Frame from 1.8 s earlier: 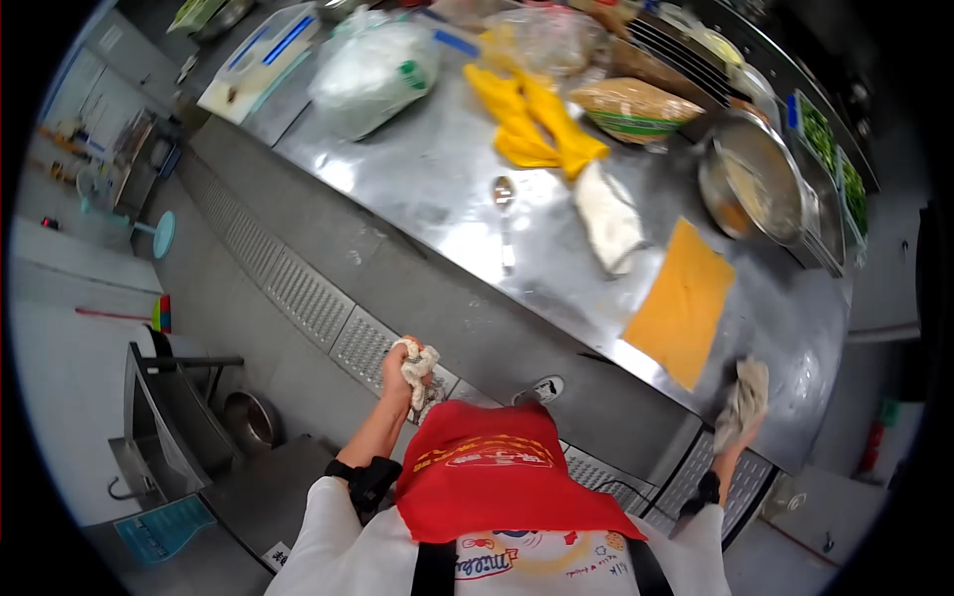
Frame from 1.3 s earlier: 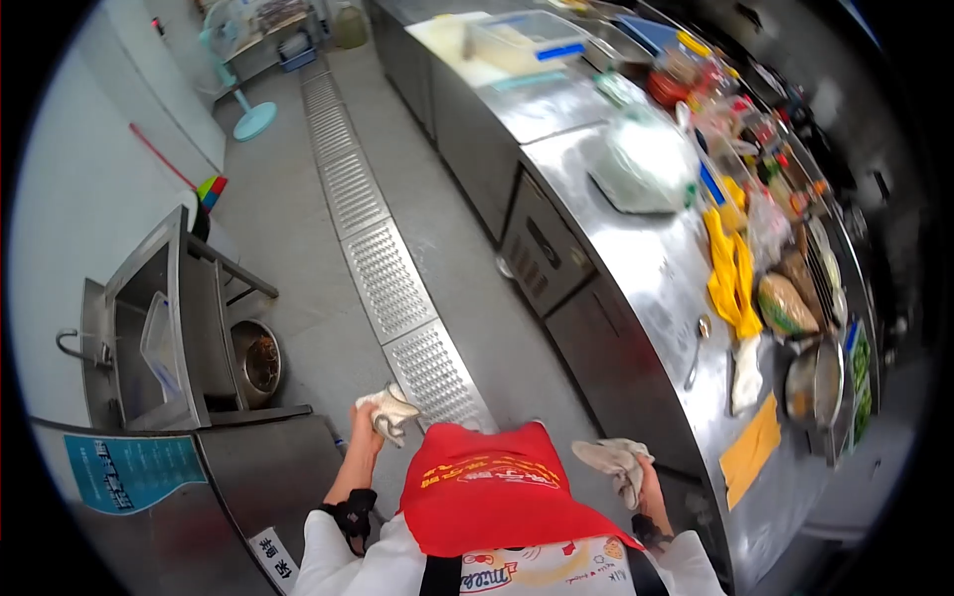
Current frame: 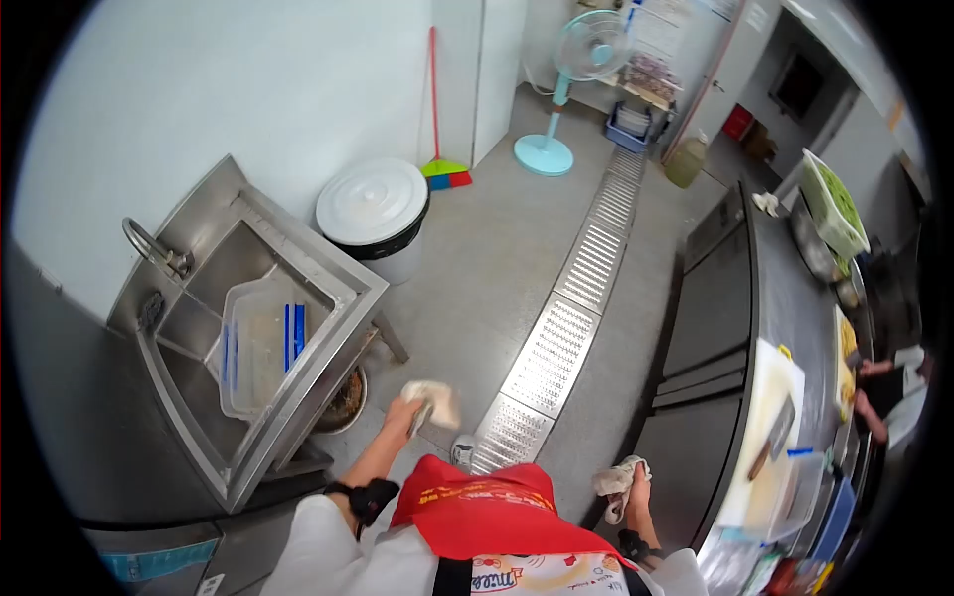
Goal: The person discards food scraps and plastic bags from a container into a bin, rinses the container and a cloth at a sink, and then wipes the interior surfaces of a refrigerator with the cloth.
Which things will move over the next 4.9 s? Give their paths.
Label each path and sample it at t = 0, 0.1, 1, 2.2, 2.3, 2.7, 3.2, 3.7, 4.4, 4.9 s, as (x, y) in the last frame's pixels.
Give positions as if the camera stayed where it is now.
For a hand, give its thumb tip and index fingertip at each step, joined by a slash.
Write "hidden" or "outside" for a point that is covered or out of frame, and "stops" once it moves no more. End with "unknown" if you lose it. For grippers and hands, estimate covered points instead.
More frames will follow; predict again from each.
small cream rag: (432, 402) (448, 347) (409, 230) (390, 185) hidden hidden hidden hidden hidden hidden
large stained off-white cloth: (619, 484) (625, 458) (561, 195) (524, 153) (520, 151) (487, 136) (437, 128) (444, 146) (438, 176) (388, 260)
round white bin lid: (371, 201) (371, 201) (371, 201) (362, 174) (363, 181) (375, 205) stops
left hand: (423, 402)/(426, 397) (436, 340)/(441, 346) (389, 225)/(392, 229) (352, 188)/(355, 189) (347, 205)/(353, 202) (386, 204)/(383, 222) (414, 139)/(416, 143) (439, 181)/(428, 192) (486, 307)/(478, 319) (420, 325)/(402, 340)
right hand: (641, 464)/(629, 464) (646, 439)/(633, 440) (563, 177)/(562, 185) (521, 138)/(523, 146) (517, 136)/(519, 144) (490, 121)/(488, 134) (459, 106)/(458, 120) (447, 119)/(441, 134) (412, 157)/(408, 178) (350, 204)/(341, 231)

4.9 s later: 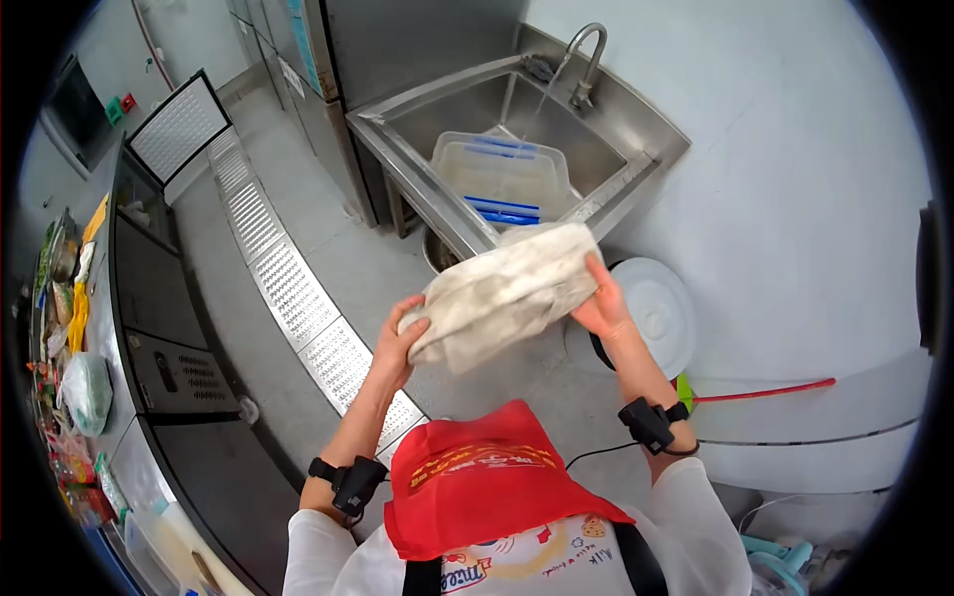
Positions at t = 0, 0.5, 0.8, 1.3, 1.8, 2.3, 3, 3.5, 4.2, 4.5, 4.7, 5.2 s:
large stained off-white cloth: (502, 295) (556, 172) (554, 127) (529, 153) (503, 176) (484, 195) (487, 190) (532, 124) (558, 80) (551, 132) (547, 135) (542, 121)
left hand: (427, 320)/(422, 300) (486, 175)/(481, 172) (498, 123)/(494, 127) (501, 127)/(478, 110) (505, 201)/(475, 182) unknown
right hand: (588, 256)/(558, 246) (621, 152)/(613, 148) (601, 122)/(596, 114) (572, 139)/(573, 139) (528, 171)/(524, 168) (513, 190)/(510, 188) (514, 188)/(507, 183) (533, 103)/(531, 109) (564, 80)/(552, 74) (574, 116)/(560, 113) (539, 123)/(531, 121) (545, 97)/(521, 105)

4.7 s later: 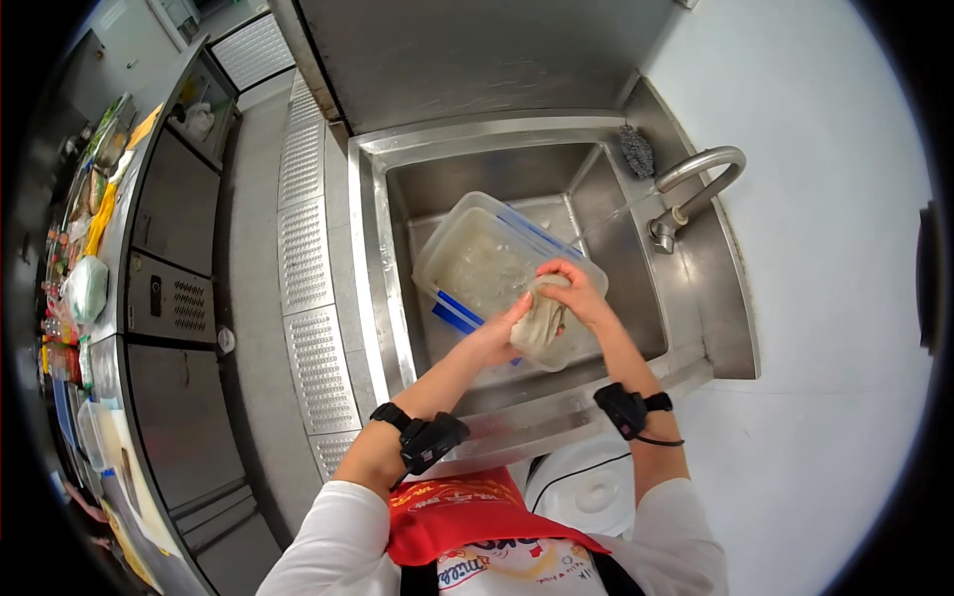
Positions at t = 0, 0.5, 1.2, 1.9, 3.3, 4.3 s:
large stained off-white cloth: (540, 316) (523, 312) (497, 330) (494, 320) (435, 359) (317, 408)
left hand: (535, 300)/(553, 306) (516, 311)/(540, 314) (508, 327)/(508, 325) (510, 332)/(516, 329) (409, 328)/(404, 308) (303, 414)/(303, 370)
right hand: (545, 286)/(540, 273) (547, 279)/(521, 255) (485, 303)/(480, 291) (485, 277)/(478, 271) (494, 412)/(478, 388) (329, 401)/(326, 384)

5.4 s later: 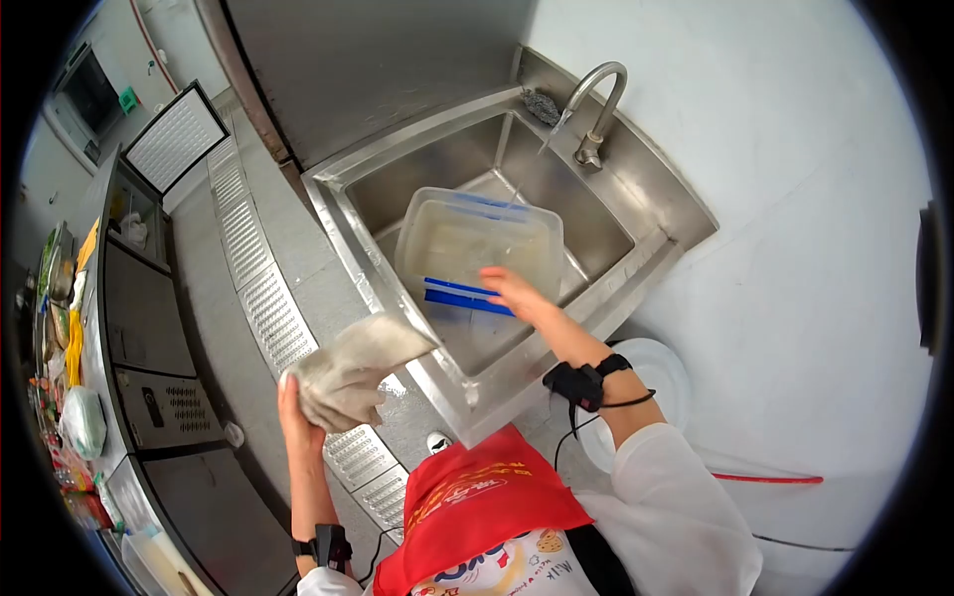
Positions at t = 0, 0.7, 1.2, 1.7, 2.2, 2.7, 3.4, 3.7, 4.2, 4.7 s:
large stained off-white cloth: (350, 372) (354, 500) (342, 455) (330, 486) (330, 482) (336, 485) (344, 460) (350, 469) (444, 281) (488, 257)
clear plastic container with blue clips: (480, 250) (477, 243) (476, 232) (522, 247) (576, 213) (552, 235) (500, 223) (494, 233) stops
left hand: (289, 377)/(298, 365) (314, 501)/(322, 490) (303, 467)/(310, 456) (286, 506)/(293, 495) (280, 508)/(285, 496) (285, 509)/(292, 496) (303, 474)/(310, 461) (311, 467)/(315, 454) (408, 257)/(408, 241) (383, 520)/(388, 520)
right hand: (484, 282)/(480, 274) (539, 258)/(536, 263) (535, 241)/(542, 245) (553, 214)/(562, 217) (582, 181)/(600, 176) (595, 188)/(607, 200) (496, 277)/(492, 284) (475, 287)/(471, 293) (498, 315)/(488, 319) (475, 362)/(470, 373)

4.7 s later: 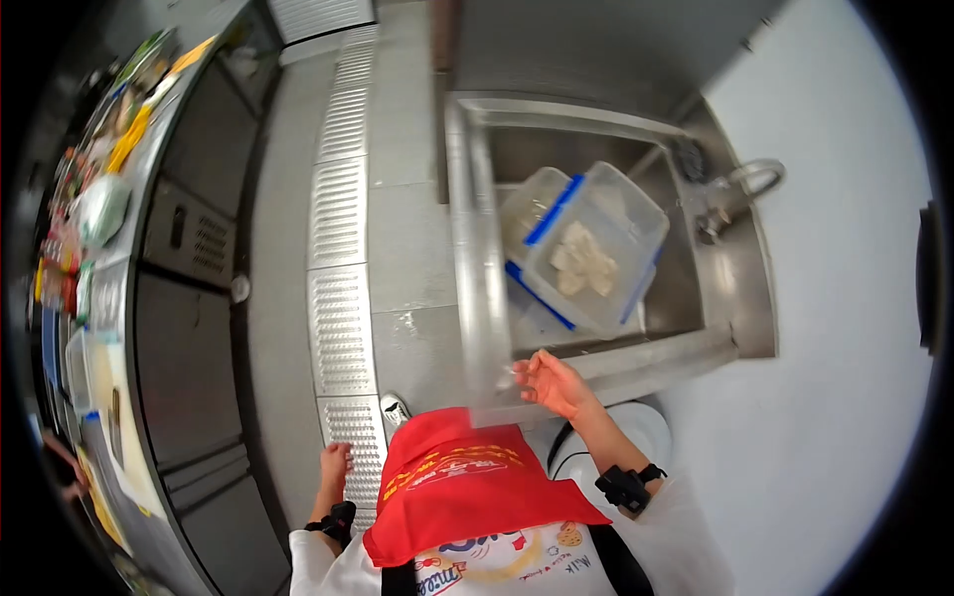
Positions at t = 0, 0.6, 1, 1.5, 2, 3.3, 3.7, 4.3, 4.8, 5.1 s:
round clear tub of white powder: (240, 288) (240, 288) (240, 288) (240, 288) (240, 288) (253, 204) (305, 159) (504, 148) (555, 162) (546, 164)
left hand: (347, 446)/(351, 448) (224, 433)/(229, 433) (178, 272)/(183, 272) (226, 274)/(230, 279) (240, 291)/(246, 299) (224, 206)/(227, 205) (269, 152)/(282, 151) (464, 138)/(467, 134) (515, 161)/(518, 156) (513, 162)/(513, 156)
right hand: (542, 356)/(533, 363) (319, 335)/(321, 335) (331, 282)/(332, 283) (306, 285)/(309, 286) (334, 308)/(337, 309) (232, 211)/(235, 199) (290, 174)/(298, 166) (607, 193)/(613, 201) (526, 178)/(541, 165) (530, 195)/(532, 186)

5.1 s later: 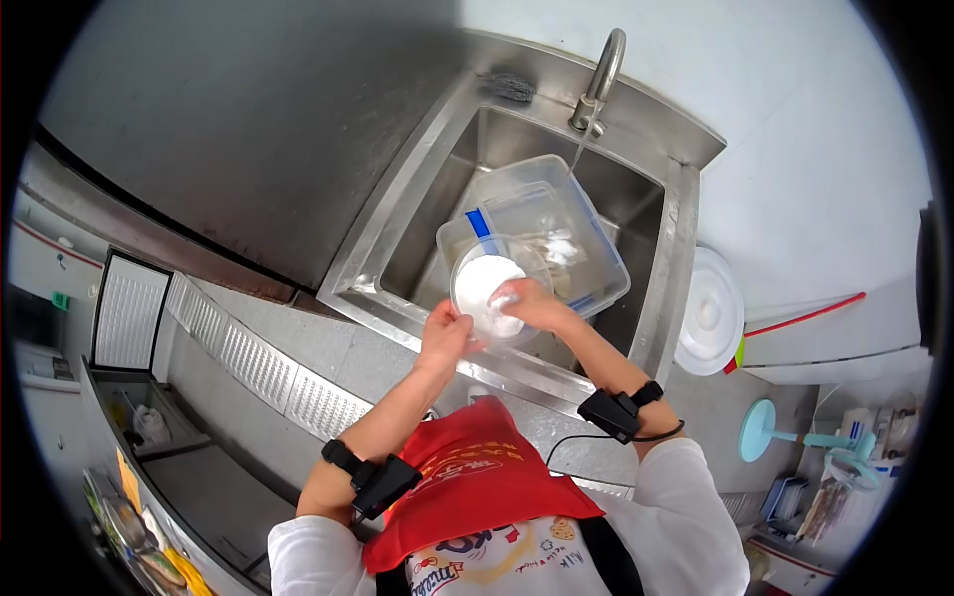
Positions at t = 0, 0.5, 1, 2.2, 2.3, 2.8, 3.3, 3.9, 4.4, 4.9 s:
round clear tub of white powder: (495, 289) (413, 314) (328, 499) (373, 523) (373, 516) (356, 521) (344, 531) hidden hidden hidden
left hand: (472, 320)/(467, 316) (385, 360)/(383, 351) (341, 526)/(338, 517) (395, 529)/(396, 530) (394, 523)/(395, 522) (374, 523)/(374, 520) (365, 531)/(364, 532) (350, 552)/(351, 545) (296, 510)/(297, 503) (351, 330)/(353, 318)
right hand: (502, 311)/(492, 301) (576, 243)/(576, 227) (579, 251)/(575, 229) (383, 434)/(382, 427) (391, 424)/(391, 417) (396, 411)/(398, 404) (384, 417)/(386, 409) (351, 453)/(348, 445) (549, 290)/(542, 280) (566, 166)/(563, 168)

